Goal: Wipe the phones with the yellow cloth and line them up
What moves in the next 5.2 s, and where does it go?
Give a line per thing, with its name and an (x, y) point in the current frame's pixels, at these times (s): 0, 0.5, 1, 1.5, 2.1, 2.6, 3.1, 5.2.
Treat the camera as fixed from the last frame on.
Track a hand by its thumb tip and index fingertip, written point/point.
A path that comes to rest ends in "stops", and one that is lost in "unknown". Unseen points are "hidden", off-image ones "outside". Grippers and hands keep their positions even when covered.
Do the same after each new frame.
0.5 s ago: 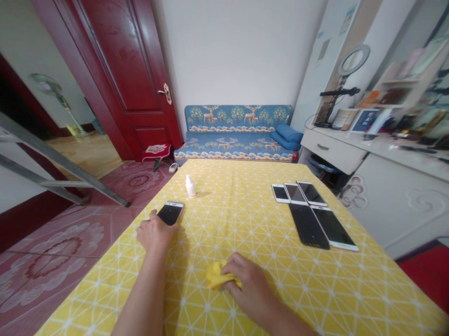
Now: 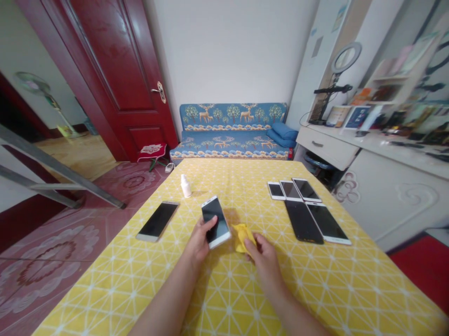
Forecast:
yellow cloth: (243, 237) (234, 233) (244, 227) (257, 221) (221, 251) (237, 238) (255, 228) (220, 286)
white smartphone: (215, 222) (229, 230) (238, 239) (245, 256) (234, 229) (226, 225) (240, 244) hidden
left hand: (218, 216)/(219, 214) (222, 218)/(240, 225) (232, 222)/(247, 233) (245, 232)/(260, 252) (227, 221)/(243, 235) (220, 218)/(235, 220) (242, 229)/(246, 222) unknown
right hand: (245, 239)/(243, 239) (246, 243)/(238, 237) (251, 234)/(245, 226) (264, 230)/(258, 217) (233, 260)/(221, 252) (245, 246)/(240, 242) (260, 236)/(259, 229) (226, 274)/(229, 277)

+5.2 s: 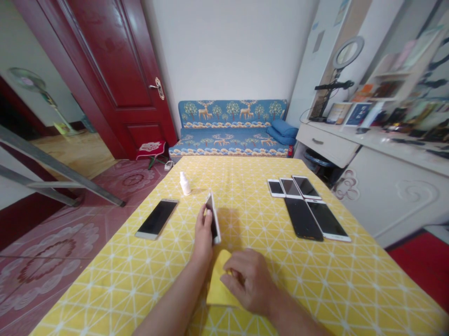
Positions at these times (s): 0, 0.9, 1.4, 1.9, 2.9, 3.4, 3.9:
yellow cloth: (220, 283) (227, 289) (227, 289) (227, 289) (217, 298) (250, 230) (246, 219)
white smartphone: hidden (266, 220) (271, 218) (277, 213) stops
gold smartphone: (157, 218) (157, 218) (157, 218) (157, 218) (178, 218) (214, 215) (234, 230)
right hand: (226, 271)/(229, 275) (255, 233)/(256, 217) (264, 231)/(263, 216) (268, 225)/(263, 217) (219, 296)/(221, 292) (263, 223)/(260, 225) (247, 242)/(243, 238)

